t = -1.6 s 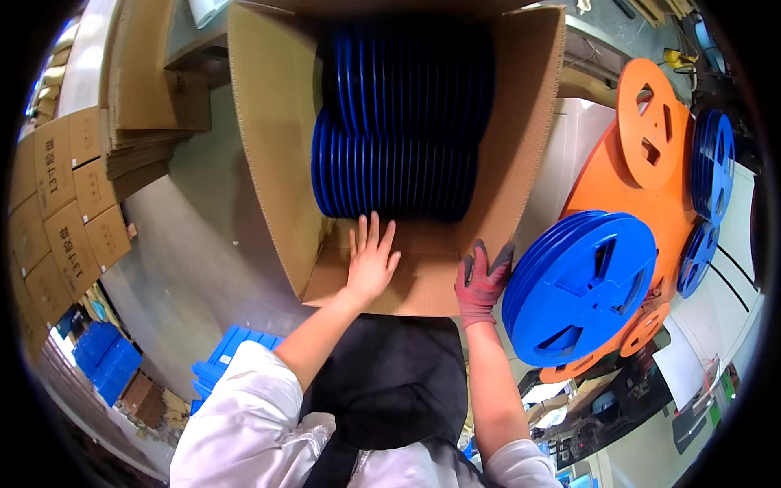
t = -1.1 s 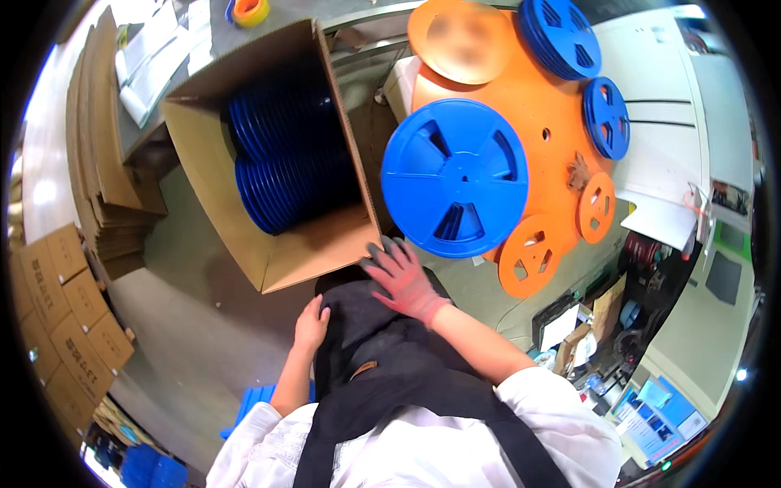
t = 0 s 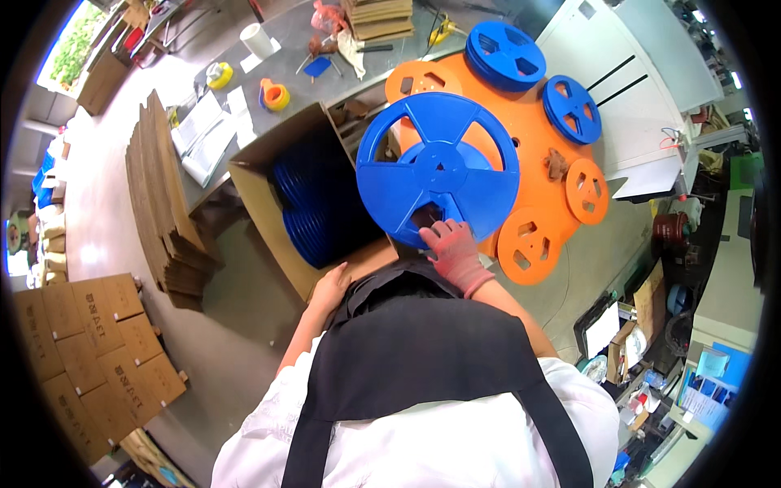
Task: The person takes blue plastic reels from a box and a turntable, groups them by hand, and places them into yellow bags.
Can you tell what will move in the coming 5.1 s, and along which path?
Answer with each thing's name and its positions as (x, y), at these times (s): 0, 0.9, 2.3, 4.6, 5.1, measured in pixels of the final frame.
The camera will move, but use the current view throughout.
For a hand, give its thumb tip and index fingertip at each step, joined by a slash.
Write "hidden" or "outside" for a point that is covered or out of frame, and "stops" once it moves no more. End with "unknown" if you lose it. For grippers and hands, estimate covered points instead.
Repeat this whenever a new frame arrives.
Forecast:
blue plastic reel: (438, 168) (404, 183) (371, 208) (240, 219) (254, 210)
left hand: (350, 277)/(344, 264) (293, 230)/(285, 215) (276, 228)/(253, 204) (224, 237)/(260, 206) (237, 222)/(267, 198)
right hand: (430, 251)/(425, 231) (490, 217)/(476, 209) (464, 238)/(445, 225) unknown

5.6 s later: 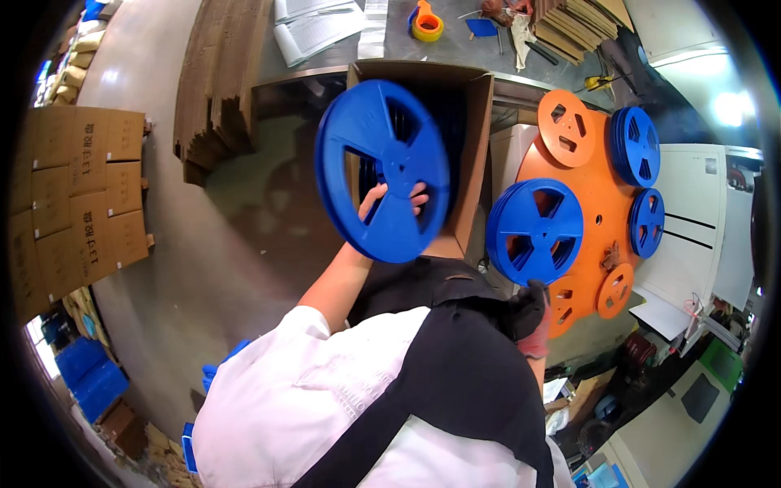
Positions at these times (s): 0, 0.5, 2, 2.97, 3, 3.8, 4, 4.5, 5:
blue plastic reel: (388, 170) (365, 144) hidden hidden hidden hidden hidden hidden hidden
blue plastic reel: (541, 232) (541, 232) (553, 245) (566, 290) (566, 292) (560, 287) (565, 291) (570, 278) (568, 261)
left hand: (385, 185)/(412, 180) (366, 146)/(374, 155) (428, 226)/(425, 217) (517, 309)/(542, 291) (515, 313)/(538, 295) (477, 329)/(514, 325) (475, 331)/(514, 327) (501, 319)/(544, 319) (508, 319)/(552, 326)
right hand: (536, 286)/(533, 285) (480, 314)/(480, 310) (490, 289)/(497, 276) (549, 300)/(555, 285) (558, 304)/(562, 287) (605, 314)/(597, 290) (604, 318)/(600, 294) (559, 314)/(577, 303) (568, 307)/(583, 295)

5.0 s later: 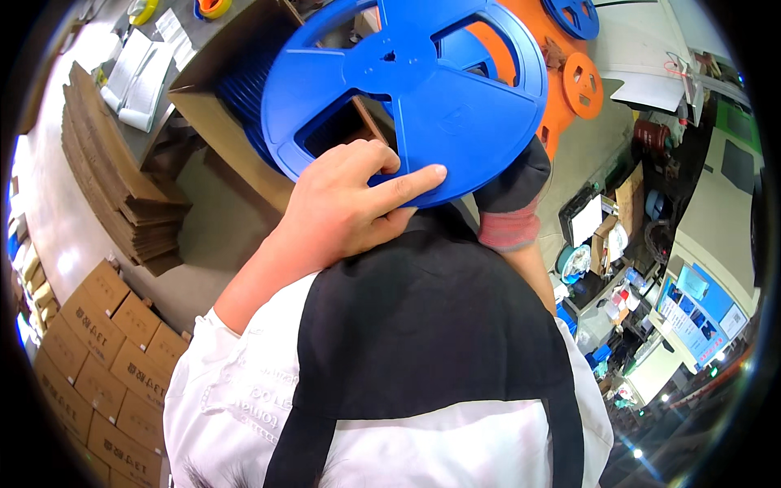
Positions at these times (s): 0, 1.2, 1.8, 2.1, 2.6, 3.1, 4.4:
blue plastic reel: (400, 85) (378, 149) (385, 165) (381, 165) (379, 169) (391, 166) (348, 81)
left hand: (386, 200)/(439, 176) (330, 111)/(335, 141) (340, 166)/(334, 182) (333, 168)/(327, 184) (329, 186)/(328, 189) (332, 190)/(329, 192) (350, 218)/(352, 178)
right hand: (475, 133)/(489, 107) (435, 133)/(444, 93) (448, 151)/(443, 98) (451, 152)/(441, 106) (448, 156)/(442, 100) (456, 166)/(442, 116) (456, 133)/(457, 101)

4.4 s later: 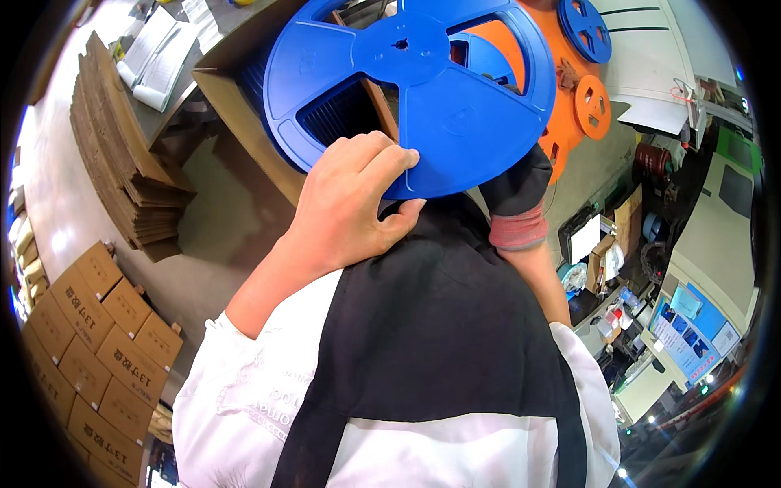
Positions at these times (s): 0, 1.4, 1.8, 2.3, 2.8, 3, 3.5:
blue plastic reel: (406, 73) (406, 119) (430, 148) (523, 280) (523, 348) (500, 358) (458, 370)
yellow woven bag: hidden hidden hidden hidden (519, 386) (519, 386) (481, 336)
left hand: (398, 203)/(411, 162) (401, 116)/(395, 59) (394, 68)/(391, 106) (497, 195)/(476, 218) (494, 368)/(511, 360) (487, 356)/(490, 354) (465, 317)/(470, 323)
right hand: (496, 136)/(497, 106) (425, 121)/(446, 78) (478, 132)/(477, 125) (561, 305)/(569, 280) (519, 363)/(523, 347) (476, 390)/(480, 386) (441, 399)/(450, 393)

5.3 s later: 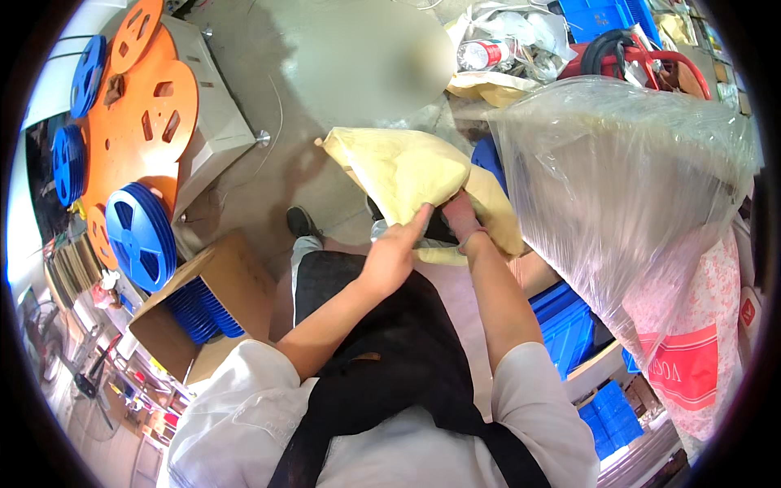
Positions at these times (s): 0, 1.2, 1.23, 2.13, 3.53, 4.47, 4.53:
stack of blue plastic reels: (140, 237) (140, 237) (140, 237) (146, 230) (106, 381) stops
yellow woven bag: (417, 183) (326, 212) (317, 216) (241, 273) hidden hidden hidden
left hand: (403, 247)/(428, 205) (357, 231)/(353, 191) (347, 244)/(342, 208) (275, 344)/(268, 330) (110, 406)/(110, 396) (114, 414)/(107, 396) (113, 415)/(106, 395)
right hand: (432, 201)/(438, 181) (489, 226)/(488, 210) (479, 225)/(479, 208) (195, 242)/(174, 246) (115, 402)/(107, 382) (129, 410)/(113, 380) (128, 409)/(112, 380)

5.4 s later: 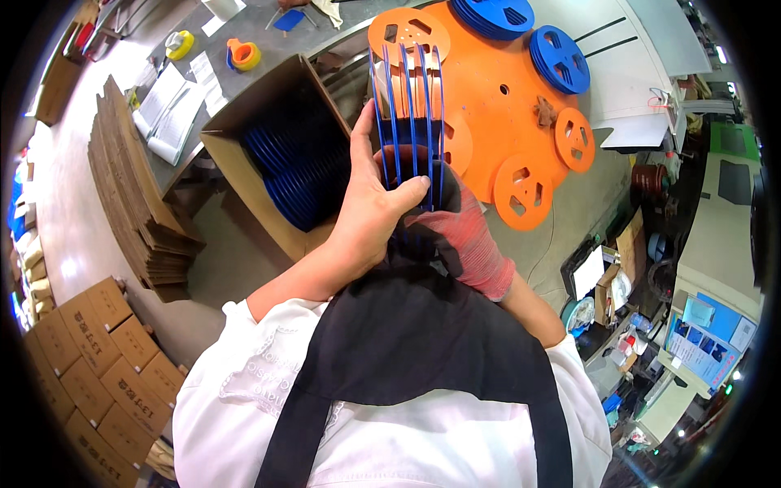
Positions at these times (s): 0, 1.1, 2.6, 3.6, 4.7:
stack of blue plastic reels: (408, 140) (420, 143) (406, 143) (430, 146) (427, 158)
left hand: (425, 187)/(382, 110) (436, 196)/(400, 113) (418, 185)/(374, 111) (441, 207)/(398, 107) (393, 110)/(422, 90)
right hand: (402, 215)/(416, 162) (407, 224)/(426, 172) (405, 220)/(418, 179) (407, 219)/(421, 177) (460, 177)/(444, 161)

